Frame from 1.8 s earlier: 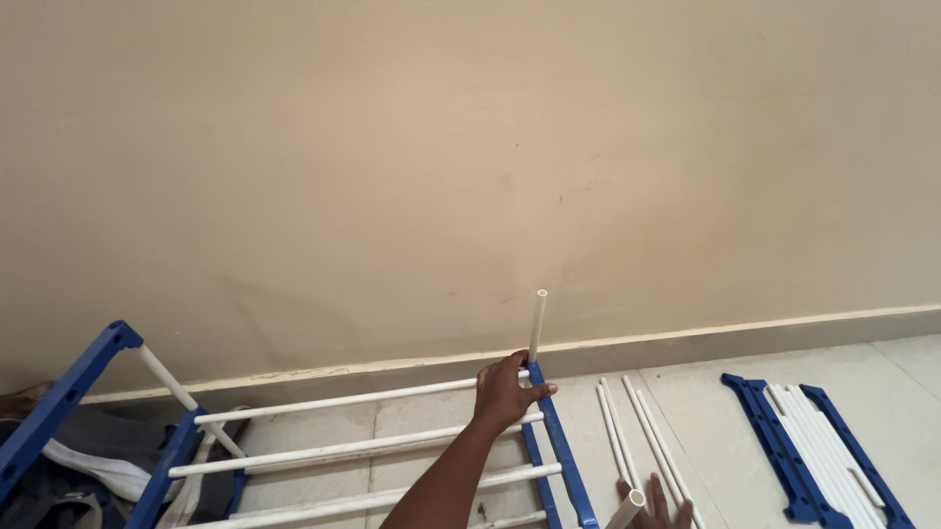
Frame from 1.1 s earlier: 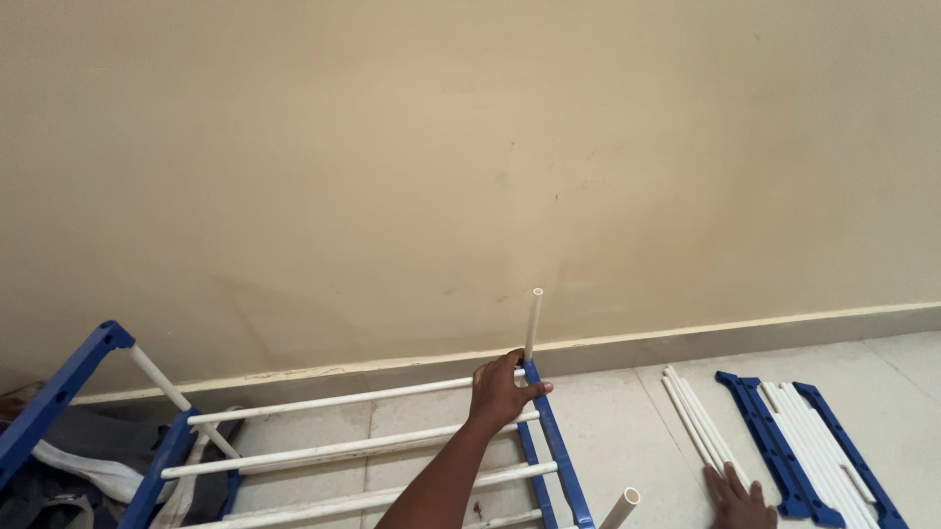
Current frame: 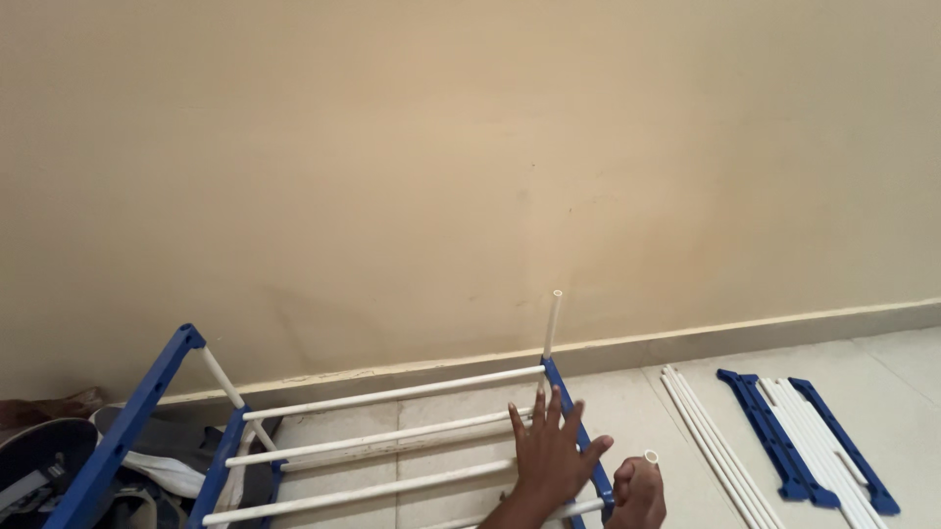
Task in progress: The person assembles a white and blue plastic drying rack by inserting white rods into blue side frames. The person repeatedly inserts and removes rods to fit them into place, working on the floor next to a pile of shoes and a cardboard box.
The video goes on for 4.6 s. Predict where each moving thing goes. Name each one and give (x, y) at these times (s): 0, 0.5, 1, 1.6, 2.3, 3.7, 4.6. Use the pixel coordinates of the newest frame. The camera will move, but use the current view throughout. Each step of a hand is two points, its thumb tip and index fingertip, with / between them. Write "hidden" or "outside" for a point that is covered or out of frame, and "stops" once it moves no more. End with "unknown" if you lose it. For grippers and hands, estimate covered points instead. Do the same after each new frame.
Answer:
short white plastic rod: (641, 478) (637, 479) (619, 414) (616, 410) (616, 411) (615, 421) (615, 411)
left hand: (610, 442)/(580, 404) (604, 448)/(572, 396) (601, 427)/(576, 391) (601, 428)/(581, 393) (594, 428)/(581, 396) (578, 416)/(584, 395) (597, 429)/(583, 401)
right hand: (655, 468)/(622, 475) (620, 449)/(624, 488) (605, 393)/(605, 425) (602, 379)/(607, 416) (589, 392)/(600, 410) (662, 416)/(634, 390) (608, 375)/(604, 418)

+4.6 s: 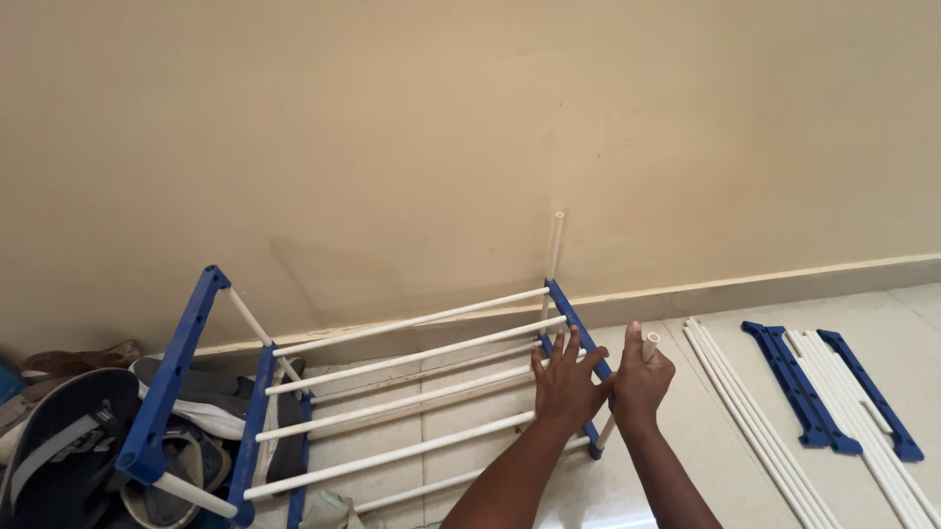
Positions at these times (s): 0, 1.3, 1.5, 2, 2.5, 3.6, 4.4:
short white plastic rod: (640, 361) (636, 358) (634, 364) (635, 370) (636, 380) (639, 382) (758, 337)
left hand: (620, 380)/(605, 353) (616, 387)/(603, 363) (616, 388)/(602, 365) (616, 389)/(602, 369) (615, 395)/(604, 372) (619, 403)/(607, 381) (614, 392)/(600, 371)
right hand: (634, 326)/(628, 368) (626, 326)/(628, 363) (622, 332)/(624, 370) (624, 335)/(625, 372) (624, 343)/(619, 381) (626, 340)/(634, 375) (689, 245)/(680, 277)

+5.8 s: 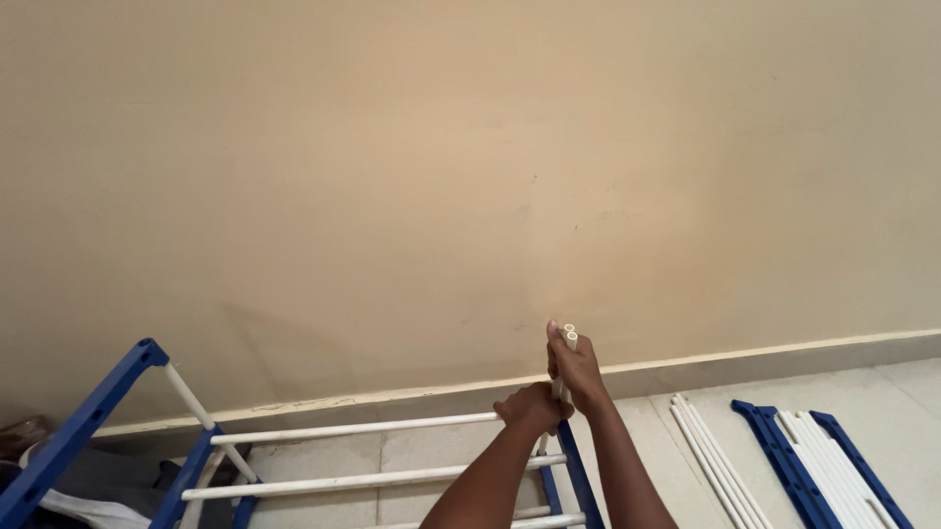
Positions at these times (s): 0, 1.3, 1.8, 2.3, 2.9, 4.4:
short white plastic rod: (568, 367) (577, 361) (576, 364) (578, 381) (578, 428) (589, 455)
short white plastic rod: (563, 357) (574, 356) (575, 361) (573, 370) (571, 374) (584, 400)
left hand: (563, 411)/(555, 415) (565, 419)/(554, 422) (567, 417)/(554, 417) (575, 428)/(560, 427) (610, 361)/(604, 356) (605, 325)/(588, 376)
right hand: (553, 319)/(556, 354) (568, 325)/(564, 360) (571, 328)/(565, 360) (571, 331)/(564, 340) (548, 422)/(564, 407) (560, 434)/(559, 440)

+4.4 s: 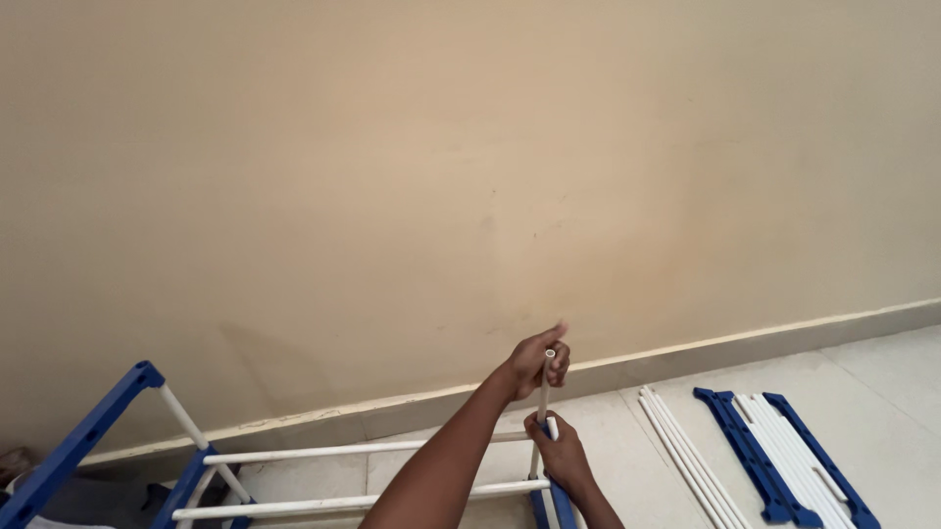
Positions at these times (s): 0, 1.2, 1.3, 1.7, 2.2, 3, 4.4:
short white plastic rod: (556, 438) (544, 426) (544, 425) (544, 426) (542, 423) (555, 392) (650, 408)
short white plastic rod: (545, 386) (532, 366) (532, 366) (526, 365) stops
left hand: (560, 319)/(547, 364) (523, 382)/(536, 367) (516, 379)/(527, 370) (515, 391)/(505, 383) (502, 373)/(506, 378) (549, 446)/(496, 407) (544, 459)/(506, 405)
right hand: (529, 421)/(529, 427) (512, 410)/(528, 399) (506, 412)/(526, 402) (497, 413)/(518, 411) (507, 414)/(523, 405) (546, 352)/(538, 352) (670, 371)/(650, 396)

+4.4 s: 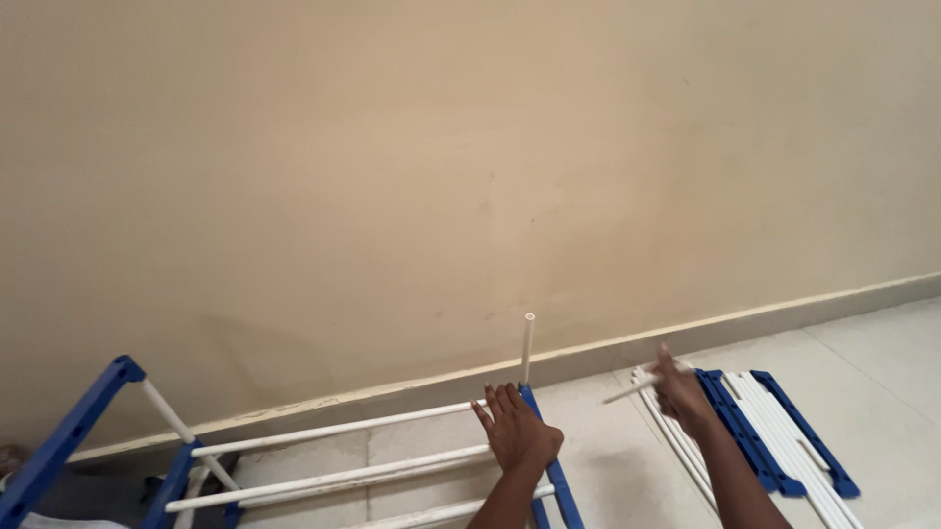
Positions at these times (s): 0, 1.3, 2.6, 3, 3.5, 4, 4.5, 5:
short white plastic rod: (644, 385) hidden (716, 443) stops
short white plastic rod: (526, 350) (526, 348) (528, 349) (524, 347) (530, 349) (532, 349) (534, 349) (541, 256)
left hand: (544, 437)/(506, 387) (543, 416)/(511, 388) (538, 422)/(512, 387) stops
right hand: (662, 350)/(642, 374) (532, 372)/(533, 361) (526, 372)/(529, 361) (535, 371)/(539, 371) (535, 367)/(543, 367) (533, 376)/(540, 368) (534, 378)/(540, 368) (561, 263)/(536, 257)

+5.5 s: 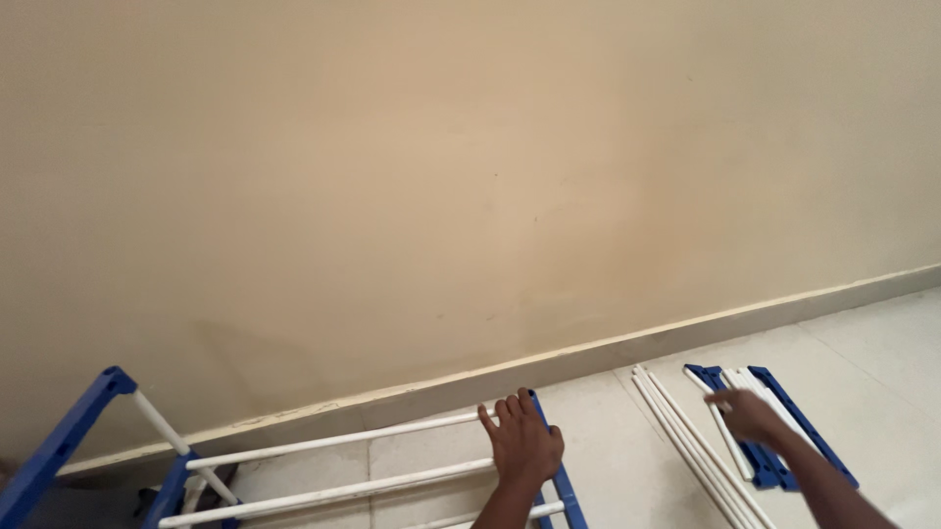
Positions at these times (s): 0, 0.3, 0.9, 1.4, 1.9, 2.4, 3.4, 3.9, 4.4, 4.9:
short white plastic rod: (731, 442) (731, 442) (731, 442) (727, 417) (701, 408) (707, 414) hidden hidden hidden hidden
short white plastic rod: (731, 407) (723, 423) (719, 424) (711, 422) (695, 412) (702, 417) hidden hidden hidden hidden
blue plastic side frame: (53, 447) (53, 447) (53, 447) (53, 447) (53, 447) (53, 447) (53, 447) (98, 459) (99, 475) (87, 482)
left hand: (554, 430)/(519, 392) (551, 424)/(519, 386) (550, 421)/(520, 384) (550, 419)/(520, 382) (550, 419)/(520, 382) (564, 410)/(519, 376) outside outside outside outside
right hand: (714, 406)/(699, 394) (726, 437)/(715, 422) (722, 447)/(713, 424) (720, 443)/(710, 431) (705, 437)/(695, 417) (592, 387)/(592, 372) (64, 518)/(104, 480) (33, 503)/(108, 455) outside/(20, 524) outside/(68, 510)

